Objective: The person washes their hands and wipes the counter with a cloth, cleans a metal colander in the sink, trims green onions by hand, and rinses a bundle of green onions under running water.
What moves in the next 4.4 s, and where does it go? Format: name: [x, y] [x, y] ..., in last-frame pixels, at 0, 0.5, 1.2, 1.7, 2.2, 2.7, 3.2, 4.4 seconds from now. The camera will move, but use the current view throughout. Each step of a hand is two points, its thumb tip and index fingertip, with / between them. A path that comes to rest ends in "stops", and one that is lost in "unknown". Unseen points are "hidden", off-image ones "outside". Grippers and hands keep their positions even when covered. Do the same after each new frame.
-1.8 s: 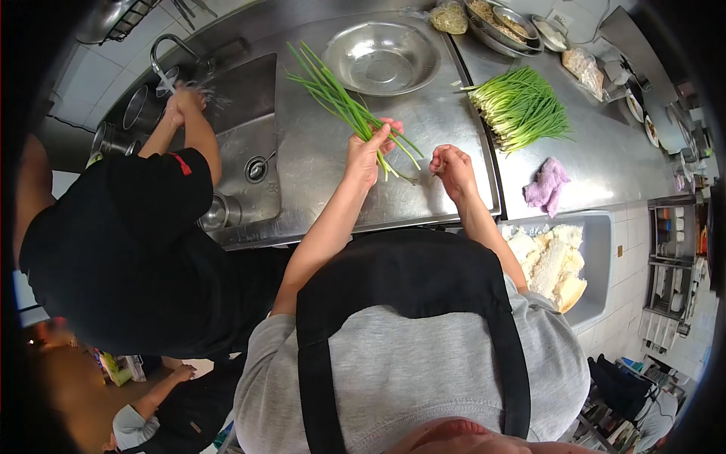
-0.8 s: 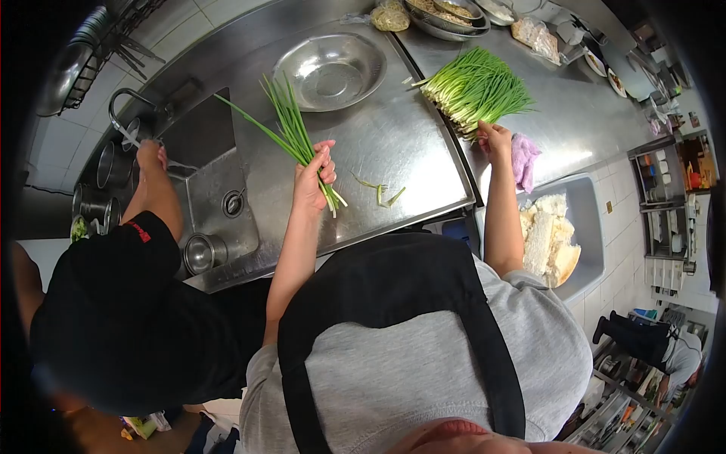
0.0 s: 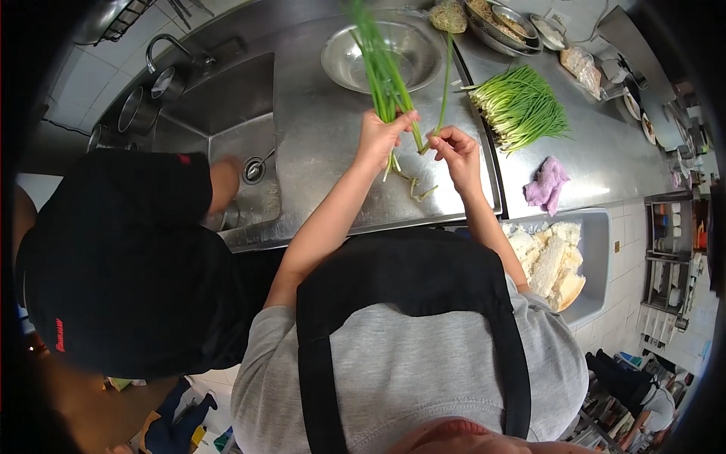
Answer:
bunch of green onions: [387, 93] [364, 99] [363, 103] [322, 115] [364, 111] [349, 115] [336, 112] [343, 110]
single green onion: [408, 111] [388, 124] [390, 126] [345, 123] [383, 137] hidden hidden hidden
left hand: [417, 112]/[412, 113] [391, 117]/[388, 108] [392, 127]/[387, 115] [346, 120]/[348, 115] [384, 114]/[389, 111] [377, 123]/[377, 123] [375, 121]/[372, 120] [384, 123]/[383, 121]
right hand: [432, 139]/[432, 139] [428, 138]/[427, 133] [406, 135]/[407, 138] [433, 137]/[431, 137] [412, 164]/[412, 165] [406, 158]/[400, 154] [402, 147]/[394, 149] [419, 136]/[414, 140]

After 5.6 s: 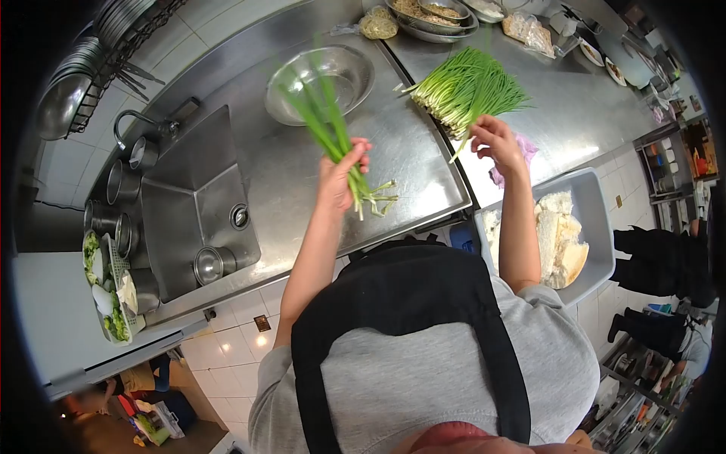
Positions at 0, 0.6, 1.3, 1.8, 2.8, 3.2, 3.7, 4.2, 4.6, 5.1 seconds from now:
bunch of green onions: [332, 136] [312, 128] [269, 154] [316, 131] [307, 153] [297, 166] [327, 156] [389, 129] [368, 139] [355, 138]
single green onion: [473, 127] [343, 136] [299, 149] [343, 134] hidden hidden hidden hidden hidden hidden
left hand: [360, 144]/[361, 141] [341, 137]/[338, 135] [295, 152]/[293, 150] [351, 141]/[347, 139] [337, 162]/[342, 162] [321, 165]/[327, 162] [347, 148]/[349, 148] [413, 142]/[410, 142] [393, 148]/[389, 140] [381, 147]/[378, 144]
right hand: [471, 127]/[473, 129] [355, 168]/[364, 177] [331, 179]/[336, 184] [384, 163]/[388, 173] [368, 193]/[378, 200] [372, 196]/[362, 188] [465, 141]/[478, 141] [446, 158]/[452, 162] [472, 137]/[477, 142] [492, 124]/[493, 126]

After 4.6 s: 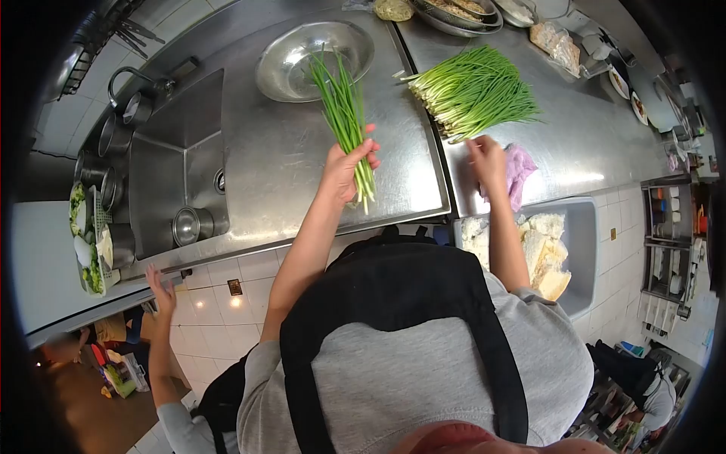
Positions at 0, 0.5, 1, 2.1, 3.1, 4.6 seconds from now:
bunch of green onions: [347, 127] [332, 125] [336, 99] [270, 112] [255, 111] [257, 113]
single green onion: [490, 128] [490, 135] [369, 110] [289, 127] [274, 136] [277, 122]
left hand: [371, 141]/[371, 131] [358, 138]/[357, 133] [365, 127]/[359, 118] [293, 125]/[295, 119] [272, 143]/[285, 127] [283, 123]/[280, 119]
right hand: [467, 142]/[471, 148] [491, 132]/[492, 134] [372, 142]/[374, 140] [311, 147]/[311, 145] [292, 176]/[291, 182] [309, 150]/[309, 153]

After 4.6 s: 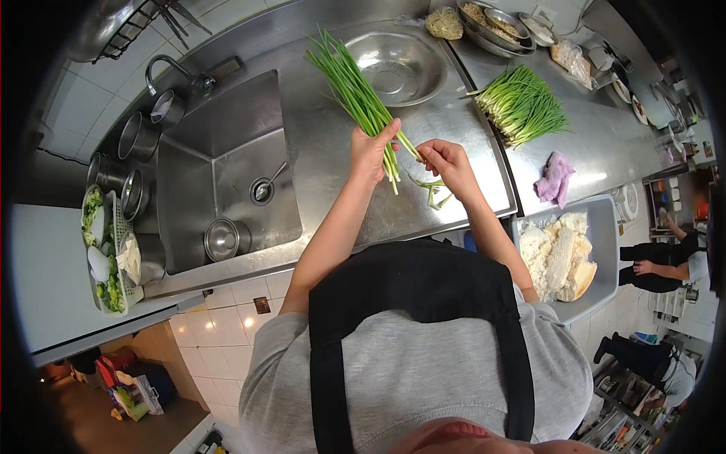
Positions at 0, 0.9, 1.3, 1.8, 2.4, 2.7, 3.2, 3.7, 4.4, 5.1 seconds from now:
bunch of green onions: [365, 109] [372, 107] [382, 107] [359, 116] [384, 118] [378, 117] [368, 125] [362, 128] [361, 121] [393, 117]
single green onion: [388, 120] [397, 116] [404, 118] [380, 122] [403, 130] [399, 131] [395, 136] [390, 135] hidden hidden
left hand: [397, 121]/[389, 118] [402, 128]/[400, 120] [412, 131]/[406, 125] [386, 120]/[384, 121] [408, 129]/[404, 125] [408, 130]/[404, 124] [398, 128]/[394, 123] [397, 130]/[389, 128] [401, 129]/[394, 127] [425, 139]/[420, 132]
right hand: [422, 150]/[418, 154] [418, 147]/[414, 151] [417, 138]/[417, 139] [436, 146]/[435, 148] [436, 161]/[435, 165] [444, 153]/[442, 158] [427, 160]/[429, 154] [432, 153]/[431, 153] [445, 144]/[436, 151] [479, 134]/[475, 148]

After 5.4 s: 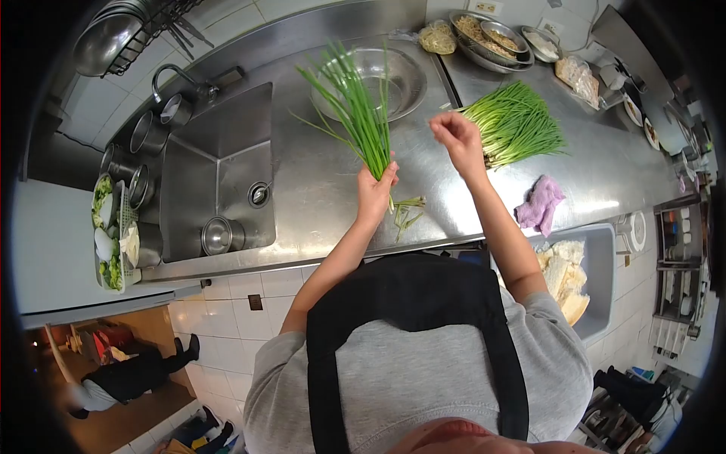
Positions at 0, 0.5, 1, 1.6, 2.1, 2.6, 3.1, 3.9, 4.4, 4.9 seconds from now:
bunch of green onions: [368, 134] [353, 137] [189, 193] [155, 157] [166, 127] [167, 124] [160, 129] [172, 116] [160, 122] [162, 125]
metal faucet handle: [210, 91] [210, 91] [210, 91] [210, 91] [205, 92] [183, 101] stops
left hand: [395, 162]/[393, 154] [375, 169]/[373, 162] [207, 184]/[207, 178] [169, 147]/[167, 144] [182, 115]/[180, 113] [179, 112]/[176, 112] [169, 116]/[167, 117] [183, 108]/[185, 106] [174, 114]/[174, 116] [173, 112]/[174, 113]
right hand: [433, 127]/[432, 123] [405, 95]/[403, 94] [348, 150]/[357, 152] [216, 102]/[221, 92] [208, 83]/[209, 85] [187, 108]/[193, 114] [187, 118]/[186, 119] [195, 112]/[200, 120] [177, 123]/[182, 122] [184, 118]/[187, 119]

